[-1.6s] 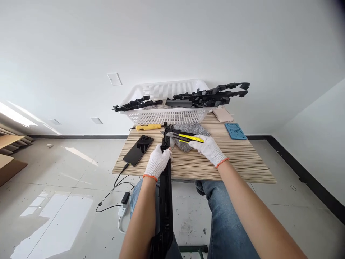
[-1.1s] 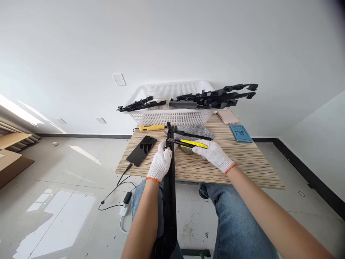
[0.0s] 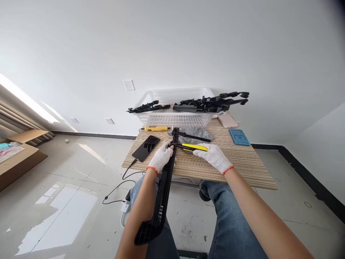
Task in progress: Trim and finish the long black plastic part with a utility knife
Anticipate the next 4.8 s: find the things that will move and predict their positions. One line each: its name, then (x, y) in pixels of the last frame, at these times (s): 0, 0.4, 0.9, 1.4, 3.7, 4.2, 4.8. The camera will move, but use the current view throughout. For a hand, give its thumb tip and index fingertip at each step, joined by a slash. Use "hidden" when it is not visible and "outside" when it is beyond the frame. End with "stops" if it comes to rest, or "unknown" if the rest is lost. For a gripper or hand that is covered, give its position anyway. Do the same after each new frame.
long black plastic part: (165, 183) (166, 185) (166, 184) (167, 180) (165, 180) (166, 178) (168, 173)
yellow and black utility knife: (192, 147) (193, 146) (194, 144) (198, 141) (201, 144) stops

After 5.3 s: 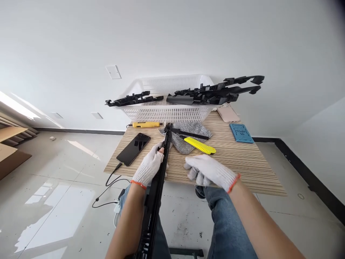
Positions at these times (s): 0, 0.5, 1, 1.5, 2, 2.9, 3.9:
long black plastic part: (158, 187) (158, 187) (161, 189) (160, 192) (160, 187) (162, 189) (179, 191)
yellow and black utility knife: (198, 145) (190, 144) (180, 149) (175, 151) (185, 143) (187, 140) (223, 154)
left hand: (164, 149)/(164, 144) (167, 149)/(165, 148) (169, 153)/(167, 151) (168, 154)/(165, 154) (168, 152)/(166, 152) (168, 155)/(167, 154) (179, 150)/(176, 151)
right hand: (181, 162)/(190, 172) (189, 147)/(189, 138) (185, 145)/(178, 144) (175, 150)/(179, 151) (184, 148)/(184, 144) (187, 144)/(190, 141) (187, 150)/(187, 145)

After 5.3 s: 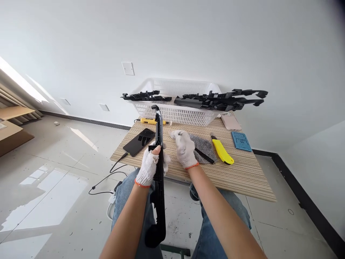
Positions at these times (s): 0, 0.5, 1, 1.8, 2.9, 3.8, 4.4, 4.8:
long black plastic part: (159, 176) (168, 178) (169, 185) (167, 189) (169, 186) stops
white and grey sanding block: hidden hidden (171, 132) (171, 131) hidden hidden (201, 132) (206, 122)
left hand: (163, 144)/(164, 148) (177, 147)/(174, 155) (179, 156)/(178, 159) (180, 152)/(177, 155) (181, 150)/(177, 149) (178, 148)/(175, 149) (178, 151)/(176, 149) (179, 151)/(177, 151)

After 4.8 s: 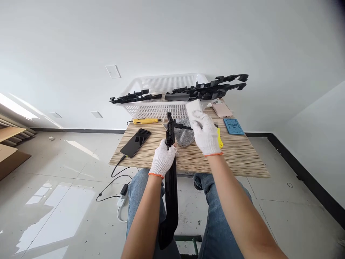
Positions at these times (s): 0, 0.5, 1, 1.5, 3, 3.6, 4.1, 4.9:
long black plastic part: (171, 180) (170, 176) (177, 175) (178, 167) (175, 157) (173, 162) stops
white and grey sanding block: (195, 114) (173, 132) (175, 128) (176, 122) (175, 126) (173, 123) (176, 120) hidden
left hand: (175, 146)/(173, 146) (177, 149)/(172, 148) (175, 148)/(173, 145) (181, 139)/(177, 136) (179, 134)/(175, 141) (176, 138)/(175, 141) (178, 135)/(177, 135) (180, 137)/(177, 134)
right hand: (194, 122)/(191, 113) (173, 126)/(179, 121) (175, 129)/(179, 126) (179, 123)/(183, 120) (180, 122)/(183, 129) (181, 118)/(181, 127) (185, 116)/(186, 123) unknown

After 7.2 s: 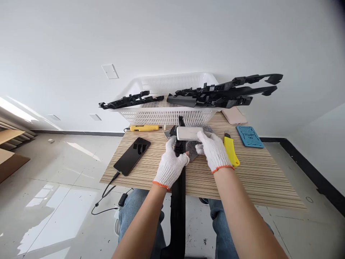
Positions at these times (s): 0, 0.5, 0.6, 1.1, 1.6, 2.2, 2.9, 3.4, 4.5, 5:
long black plastic part: (179, 189) (179, 190) (180, 190) (178, 191) (178, 192) (179, 189) (184, 190) (186, 184) (184, 188) (184, 187)
white and grey sanding block: (190, 134) (188, 135) (185, 139) (187, 131) (185, 133) (177, 143) (183, 133) (175, 147) (175, 131) (171, 136)
left hand: (187, 154)/(174, 141) (185, 154)/(175, 145) (182, 153)/(174, 147) (179, 153)/(173, 150) (179, 153)/(174, 151) (178, 148)/(172, 150) (182, 151)/(176, 148) (186, 156)/(180, 152) (187, 151)/(184, 149) (183, 153)/(182, 152)
right hand: (191, 135)/(194, 138) (192, 138)/(195, 139) (191, 140)/(194, 140) (203, 126)/(195, 130) (186, 136)/(191, 135) (183, 141)/(187, 141) (187, 133)/(188, 133) (186, 142)/(191, 141) (184, 128)/(184, 127) (179, 133)/(181, 133)

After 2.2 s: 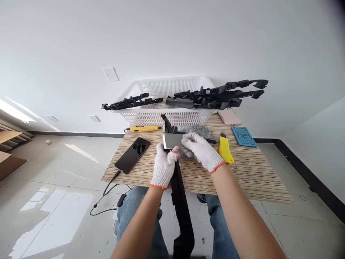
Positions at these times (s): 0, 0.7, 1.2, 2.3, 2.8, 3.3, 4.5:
long black plastic part: (177, 184) (182, 185) (184, 179) (182, 183) (182, 182) (180, 185) hidden
white and grey sanding block: (176, 141) (181, 132) (174, 144) (174, 130) (170, 135) (180, 128) (155, 141)
left hand: (177, 145)/(171, 148) (181, 148)/(175, 146) (184, 153)/(178, 150) (185, 148)/(182, 147) (182, 150)/(180, 150) (186, 154)/(182, 155) unknown
right hand: (182, 139)/(185, 139) (185, 131)/(186, 132) (184, 138)/(189, 138) (182, 126)/(183, 126) (178, 131)/(179, 132) (187, 132)/(189, 130) (165, 145)/(163, 137)

